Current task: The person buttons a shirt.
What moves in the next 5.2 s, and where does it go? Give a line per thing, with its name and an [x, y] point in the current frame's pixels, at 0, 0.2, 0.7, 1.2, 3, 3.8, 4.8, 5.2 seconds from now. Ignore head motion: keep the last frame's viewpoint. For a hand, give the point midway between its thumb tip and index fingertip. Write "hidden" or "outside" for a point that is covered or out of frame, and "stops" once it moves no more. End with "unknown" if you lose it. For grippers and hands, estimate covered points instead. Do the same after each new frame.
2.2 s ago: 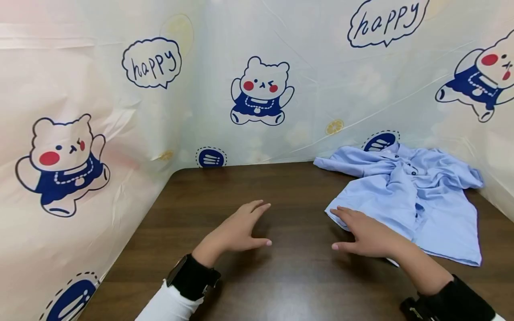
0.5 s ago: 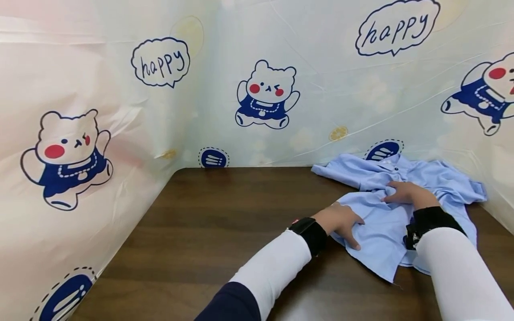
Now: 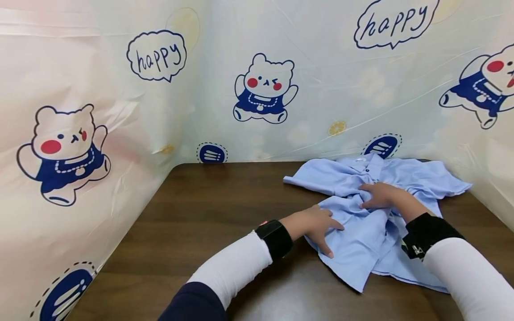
light blue short-sleeved shirt: [384, 208] [371, 211] [339, 220] [312, 225] [300, 215] stops
left hand: [332, 244] [323, 249] [297, 259] [274, 259] [229, 194] [228, 181] [249, 206] [237, 198]
right hand: [353, 198] [340, 203] [312, 212] [285, 218] unknown

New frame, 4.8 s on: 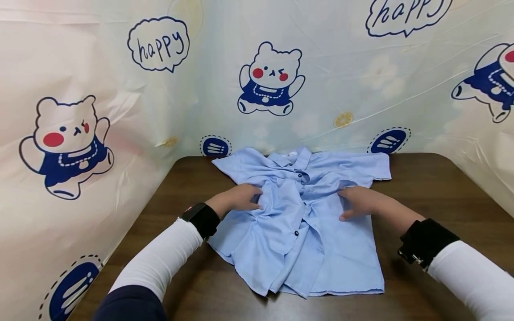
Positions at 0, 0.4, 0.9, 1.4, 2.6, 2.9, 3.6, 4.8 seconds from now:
light blue short-sleeved shirt: [304, 211] [306, 211] [306, 213] [307, 215] [304, 173] [307, 183] [303, 205] [306, 205]
left hand: [254, 201] [242, 193] [244, 197] [242, 204] [226, 155] [227, 174] [223, 242] [233, 189]
right hand: [332, 207] [339, 196] [340, 192] [344, 202] [369, 151] [370, 169] [368, 249] [375, 199]

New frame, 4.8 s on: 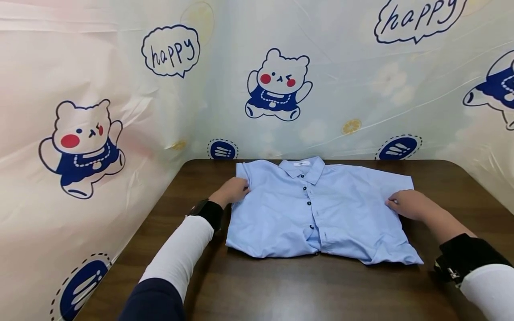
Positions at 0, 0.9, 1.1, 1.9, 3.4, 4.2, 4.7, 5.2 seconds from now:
left hand: [239, 192] [227, 179] [221, 176] [231, 194] [255, 181] [294, 180] [291, 179] [293, 173]

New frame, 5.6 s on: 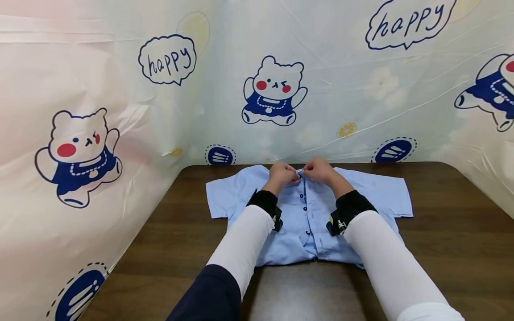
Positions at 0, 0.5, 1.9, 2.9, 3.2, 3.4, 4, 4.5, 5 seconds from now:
left hand: [291, 176] [289, 176] [285, 174] [293, 174] [292, 177] [289, 181] [291, 198] stops
right hand: [297, 172] [297, 174] [296, 179] [304, 175] [304, 175] [303, 177] [297, 197] [306, 193] [305, 195]

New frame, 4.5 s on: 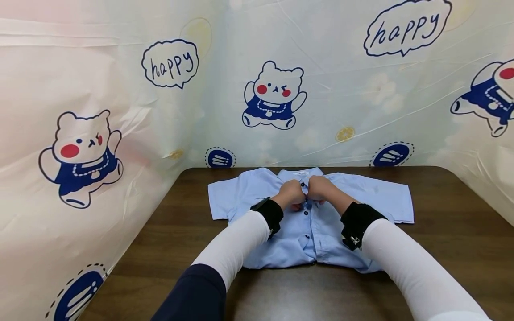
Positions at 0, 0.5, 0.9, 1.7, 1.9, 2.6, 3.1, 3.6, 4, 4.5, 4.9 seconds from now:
light blue short-sleeved shirt: [307, 218] [307, 217] [307, 217] [307, 217] [307, 218] [307, 218] [306, 218] [304, 208] stops
left hand: [293, 200] [294, 199] [297, 199] [295, 194] [294, 195] [293, 196] [287, 227] [282, 222] [281, 215] [290, 204] [298, 202]
right hand: [305, 196] [305, 197] [300, 195] [300, 198] [300, 198] [302, 197] [308, 224] [303, 220] [299, 218] [306, 209] [303, 200]

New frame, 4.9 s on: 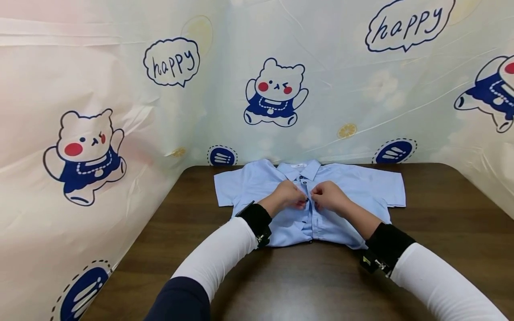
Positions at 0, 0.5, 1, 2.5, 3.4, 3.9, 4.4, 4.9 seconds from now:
left hand: [299, 200] [299, 197] [299, 198] [298, 200] [271, 230] [279, 215] [289, 214] [295, 215]
right hand: [304, 198] [302, 199] [301, 201] [303, 203] [322, 230] [316, 220] [306, 226] [304, 214]

